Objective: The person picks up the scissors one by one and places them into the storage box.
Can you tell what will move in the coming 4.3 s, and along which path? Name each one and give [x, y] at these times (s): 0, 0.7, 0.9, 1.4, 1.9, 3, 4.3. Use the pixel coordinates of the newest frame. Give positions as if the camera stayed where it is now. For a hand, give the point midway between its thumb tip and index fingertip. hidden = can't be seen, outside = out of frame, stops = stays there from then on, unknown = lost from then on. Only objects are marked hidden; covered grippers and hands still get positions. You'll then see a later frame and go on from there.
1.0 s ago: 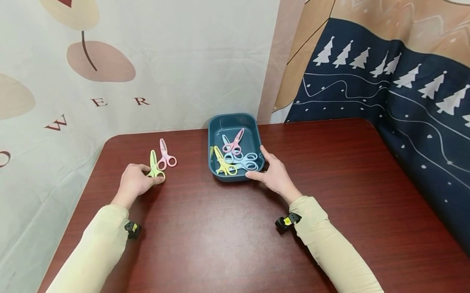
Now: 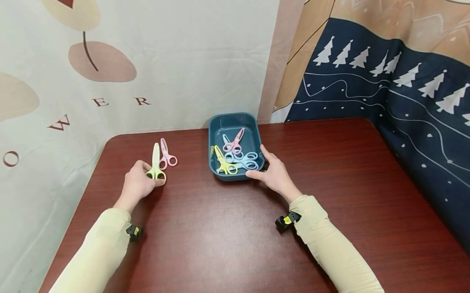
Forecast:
light green scissors: [156, 164] [159, 162] [160, 161] [167, 157] [175, 152] [195, 141] [216, 132]
left hand: [150, 176] [153, 171] [155, 168] [162, 163] [169, 158] [187, 147] [208, 137]

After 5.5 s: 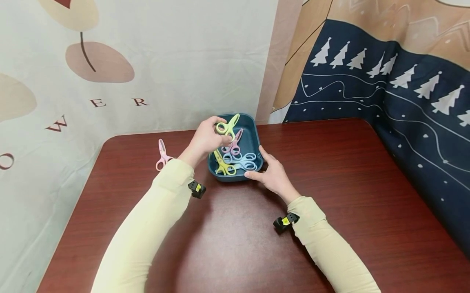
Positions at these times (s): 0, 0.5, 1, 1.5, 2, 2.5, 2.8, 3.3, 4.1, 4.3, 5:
light green scissors: [230, 127] [237, 127] [241, 129] [242, 133] [242, 137] [242, 141] [242, 142] stops
left hand: [222, 130] [231, 129] [235, 130] [237, 134] [236, 138] [236, 142] [236, 142] [231, 143] [225, 141] [223, 141] [209, 140]

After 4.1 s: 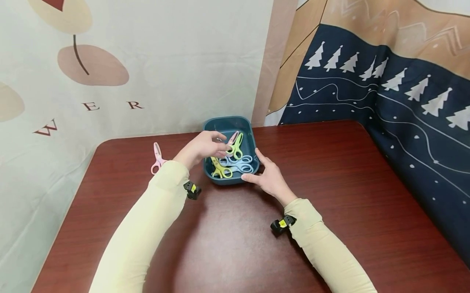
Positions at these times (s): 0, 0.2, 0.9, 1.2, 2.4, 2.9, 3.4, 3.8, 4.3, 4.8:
left hand: [221, 143] [220, 143] [205, 143] [194, 142] [156, 149] [150, 154] [152, 159] [154, 162] [154, 164] [155, 166]

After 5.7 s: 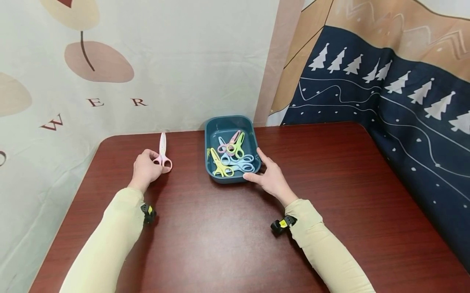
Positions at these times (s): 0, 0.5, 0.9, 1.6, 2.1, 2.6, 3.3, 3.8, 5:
pink scissors: [162, 155] [166, 153] [166, 153] [168, 153] [172, 152] [174, 149] [181, 145] [186, 141] [202, 136]
left hand: [157, 164] [159, 163] [159, 162] [161, 159] [164, 156] [168, 154] [174, 149] [179, 146] [195, 140]

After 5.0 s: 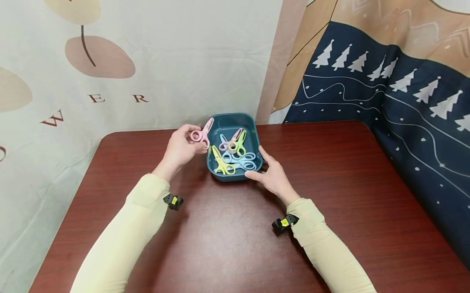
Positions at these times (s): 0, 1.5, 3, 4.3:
pink scissors: [203, 133] [221, 129] [226, 137] [229, 140]
left hand: [197, 138] [214, 132] [220, 138] unknown

